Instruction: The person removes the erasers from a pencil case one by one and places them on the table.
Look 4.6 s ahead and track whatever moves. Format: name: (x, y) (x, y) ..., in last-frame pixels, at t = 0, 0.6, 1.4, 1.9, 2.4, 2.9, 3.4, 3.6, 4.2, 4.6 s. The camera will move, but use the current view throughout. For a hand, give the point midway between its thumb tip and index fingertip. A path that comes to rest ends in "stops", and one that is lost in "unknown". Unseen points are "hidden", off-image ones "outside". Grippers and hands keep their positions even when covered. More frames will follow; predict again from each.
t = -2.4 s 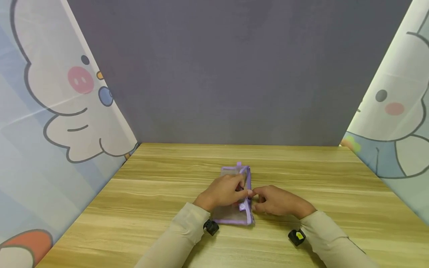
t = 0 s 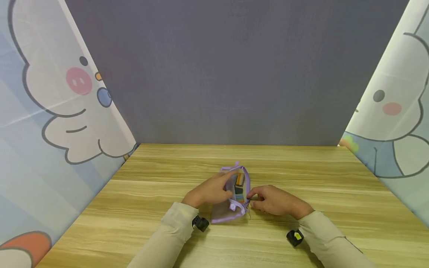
left hand: (235, 183) (234, 188) (233, 190) (232, 193) (236, 198) (236, 197) stops

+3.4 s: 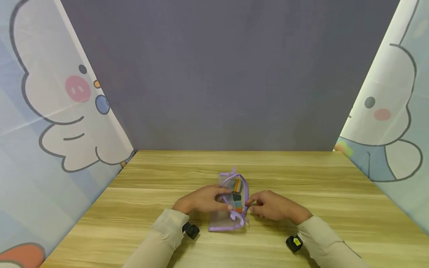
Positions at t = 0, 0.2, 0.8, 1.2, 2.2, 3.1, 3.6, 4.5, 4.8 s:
right hand: (248, 212) (248, 212) (248, 212) (248, 213) (247, 212) (247, 194) (247, 193) (242, 196) (242, 199)

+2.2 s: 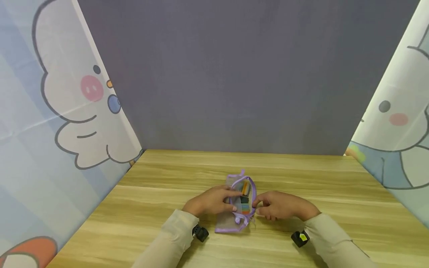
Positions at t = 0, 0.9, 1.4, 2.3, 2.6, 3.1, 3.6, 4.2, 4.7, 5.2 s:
right hand: (255, 214) (255, 197) (255, 196) (249, 199) (250, 202) (251, 202) (248, 203) (247, 203) (243, 197) (248, 192)

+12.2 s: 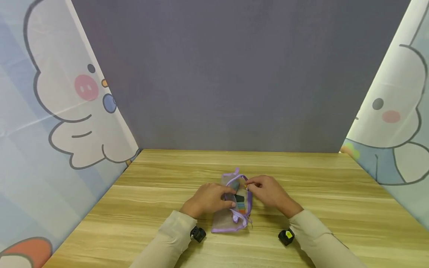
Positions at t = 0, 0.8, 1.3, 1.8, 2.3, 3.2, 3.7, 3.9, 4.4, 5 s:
orange eraser: (249, 184) (256, 182) (260, 181) (262, 180) (266, 177) (274, 174) (278, 172) (280, 171) (283, 171) (287, 172)
right hand: (248, 187) (253, 187) (256, 185) (259, 184) (263, 182) (272, 176) (276, 175) (277, 174) (281, 175) (286, 176)

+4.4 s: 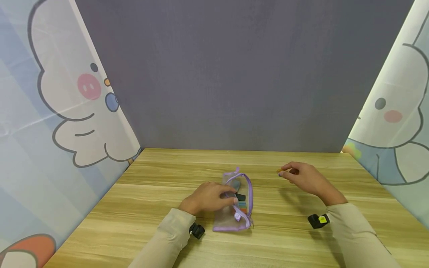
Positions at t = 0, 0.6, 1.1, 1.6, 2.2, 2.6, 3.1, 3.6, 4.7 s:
orange eraser: (284, 170) (288, 171) (292, 173) (295, 176) (295, 179) (294, 181) (293, 183) (293, 183) hidden
right hand: (282, 174) (287, 175) (291, 177) (295, 180) (299, 184) (298, 185) (299, 185) (301, 182) (280, 185)

